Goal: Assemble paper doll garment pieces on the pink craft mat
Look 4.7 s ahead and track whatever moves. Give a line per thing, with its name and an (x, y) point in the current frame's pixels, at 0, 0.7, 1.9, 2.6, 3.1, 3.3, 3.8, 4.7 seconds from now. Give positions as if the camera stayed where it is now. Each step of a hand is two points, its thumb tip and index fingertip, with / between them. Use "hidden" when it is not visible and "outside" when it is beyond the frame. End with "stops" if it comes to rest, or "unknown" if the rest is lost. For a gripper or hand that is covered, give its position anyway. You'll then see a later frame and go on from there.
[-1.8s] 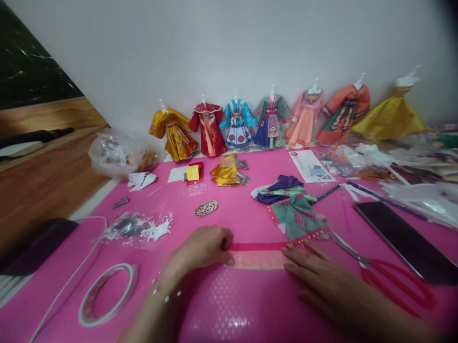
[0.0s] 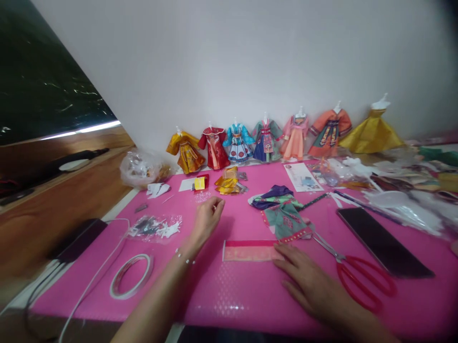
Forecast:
pink fabric strip with red border: (252, 251) (252, 251) (252, 251) (252, 251) (258, 259) (266, 278) (274, 285) (267, 285)
left hand: (223, 202)/(223, 208) (237, 275)/(244, 260) (166, 272)/(166, 274) (185, 300)/(186, 288) (276, 302)/(287, 293) (263, 271)/(271, 266) (271, 280)/(265, 247) (255, 266)/(258, 259)
right hand: (286, 278)/(273, 261) (286, 278)/(275, 263) (288, 283)/(277, 266) (290, 268)/(283, 264) (291, 273)/(289, 282) (302, 305)/(293, 317) (295, 298)/(292, 277) (301, 300)/(299, 281)

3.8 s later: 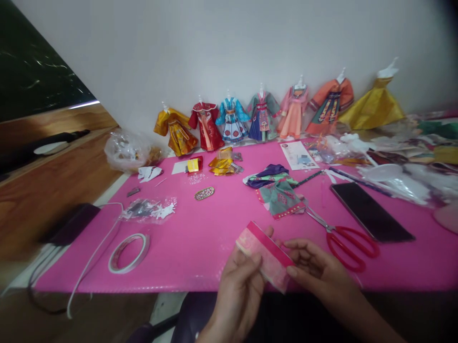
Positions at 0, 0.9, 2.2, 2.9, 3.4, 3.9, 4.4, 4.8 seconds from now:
pink fabric strip with red border: (266, 255) (258, 256) (278, 267) (275, 264) (284, 278) (280, 294) (279, 301) (261, 271)
left hand: (262, 251)/(257, 222) (246, 238)/(250, 233) (256, 290)/(252, 253) (246, 281)/(244, 251) (298, 282)/(282, 279) (287, 278)/(275, 288) (290, 275)/(274, 289) (251, 244)/(244, 245)
right hand: (285, 265)/(283, 248) (291, 266)/(290, 250) (307, 240)/(313, 247) (306, 239)/(304, 231) (291, 273)/(282, 256) (289, 271)/(285, 254) (293, 270)/(286, 252) (275, 293)/(283, 299)

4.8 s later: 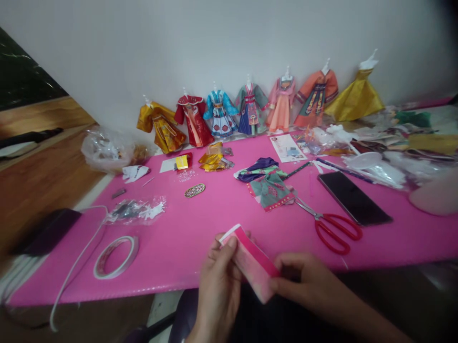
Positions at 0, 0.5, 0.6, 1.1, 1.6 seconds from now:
pink fabric strip with red border: (251, 263) (255, 238) (255, 237) (256, 232) (253, 233)
left hand: (240, 237)/(234, 240) (218, 235)/(206, 237) (216, 236)/(206, 239) (224, 237)/(224, 228) (230, 242)/(234, 230)
right hand: (265, 283)/(274, 288) (288, 235)/(291, 216) (289, 233)/(296, 218) (287, 233)/(279, 225) (280, 237)/(269, 226)

